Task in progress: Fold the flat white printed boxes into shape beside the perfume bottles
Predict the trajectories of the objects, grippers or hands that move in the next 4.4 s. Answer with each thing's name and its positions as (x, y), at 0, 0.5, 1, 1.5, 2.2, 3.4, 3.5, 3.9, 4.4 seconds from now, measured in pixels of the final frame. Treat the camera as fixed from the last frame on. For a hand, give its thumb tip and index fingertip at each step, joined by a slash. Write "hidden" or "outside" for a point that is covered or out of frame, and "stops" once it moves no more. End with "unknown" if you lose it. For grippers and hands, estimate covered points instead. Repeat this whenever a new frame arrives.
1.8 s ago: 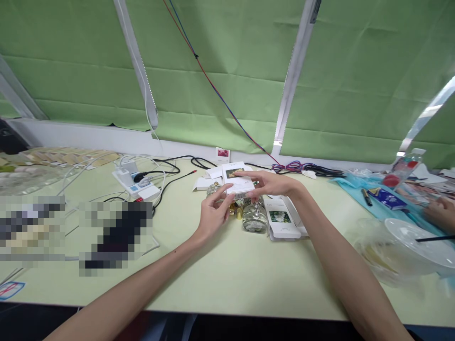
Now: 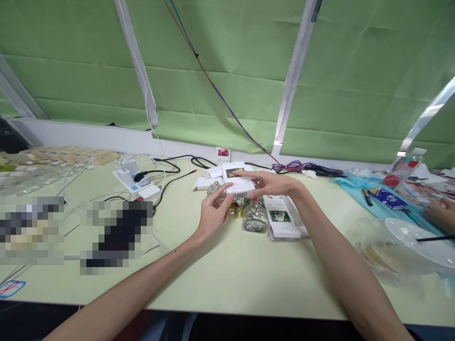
left hand: (236, 193)/(234, 184) (235, 193)/(233, 183) (234, 192)/(234, 184) (235, 193)/(234, 185) (235, 193)/(235, 185) (231, 189)/(225, 177) (230, 189)/(224, 179) (231, 191)/(224, 185) (235, 195)/(225, 186)
right hand: (247, 198)/(230, 173) (246, 195)/(232, 169) (245, 194)/(232, 167) (245, 192)/(233, 166) (246, 179)/(244, 161) (248, 172)/(247, 162) (248, 172)/(247, 164) (253, 164)/(252, 167) (250, 159)/(254, 160)

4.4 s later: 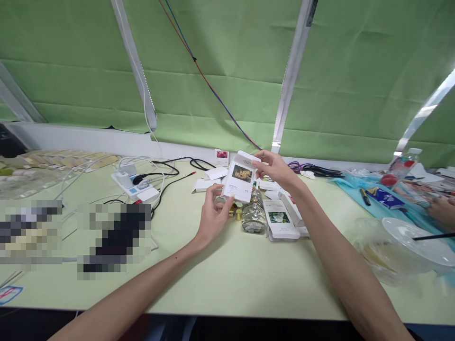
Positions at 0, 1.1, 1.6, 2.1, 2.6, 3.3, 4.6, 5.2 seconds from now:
white box with yellow flower print: (240, 178) (244, 180) (240, 183) (239, 186) (237, 188) (236, 191) (232, 194) (232, 195)
left hand: (234, 197)/(224, 188) (230, 195)/(230, 192) (229, 193)/(226, 184) (241, 202)/(225, 175) (244, 207)/(220, 172) (245, 210)/(219, 173) (242, 208)/(222, 178) (241, 208)/(224, 179)
right hand: (249, 161)/(253, 162) (249, 165)/(250, 155) (248, 177)/(234, 163) (244, 178)/(230, 164) (240, 180)/(227, 165) (238, 180)/(228, 166) (257, 170)/(255, 168) (262, 179)/(259, 176)

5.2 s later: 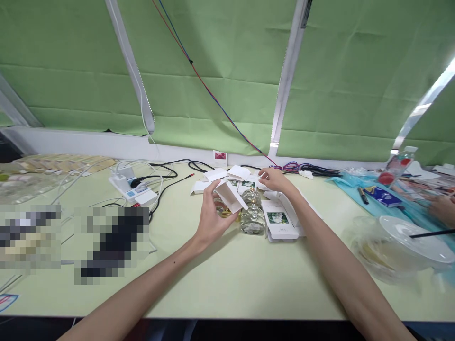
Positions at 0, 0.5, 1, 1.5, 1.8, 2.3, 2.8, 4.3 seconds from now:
white box with yellow flower print: (230, 196) (232, 197) (232, 193) (232, 190) (234, 191) (258, 189) (268, 198) (263, 197)
left hand: (240, 210)/(221, 181) (240, 210)/(222, 182) (243, 210)/(221, 181) (242, 202)/(231, 181) (240, 203)/(230, 181) (239, 202)/(231, 190) (246, 215)/(243, 210) (245, 222)/(243, 227)
right hand: (260, 180)/(257, 177) (263, 182)/(261, 178) (256, 178)/(254, 176) (238, 204)/(227, 176) (239, 212)/(221, 182) (261, 204)/(243, 171) (265, 208)/(247, 174) unknown

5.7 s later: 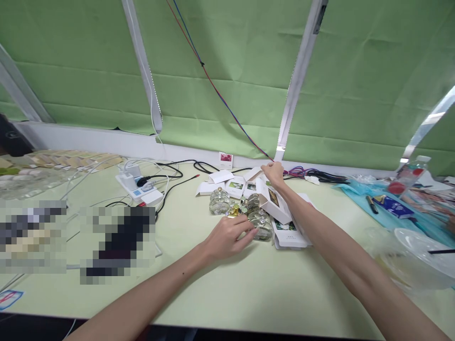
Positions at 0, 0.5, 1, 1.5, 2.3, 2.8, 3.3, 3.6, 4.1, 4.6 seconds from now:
white printed carton: (257, 175) (259, 173) (262, 159) (250, 180) (249, 205) (250, 212) stops
left hand: (255, 230)/(252, 236) (254, 229)/(252, 235) (254, 226)/(252, 233) (245, 213)/(232, 198) (252, 217)/(230, 181) (256, 230)/(240, 185) (254, 229)/(243, 191) (251, 226)/(241, 194) stops
right hand: (264, 168)/(265, 172) (265, 166)/(266, 170) (271, 149)/(273, 155) (258, 163)/(269, 171) (255, 185)/(272, 184) (254, 191)/(270, 189) (247, 193)/(265, 192) stops

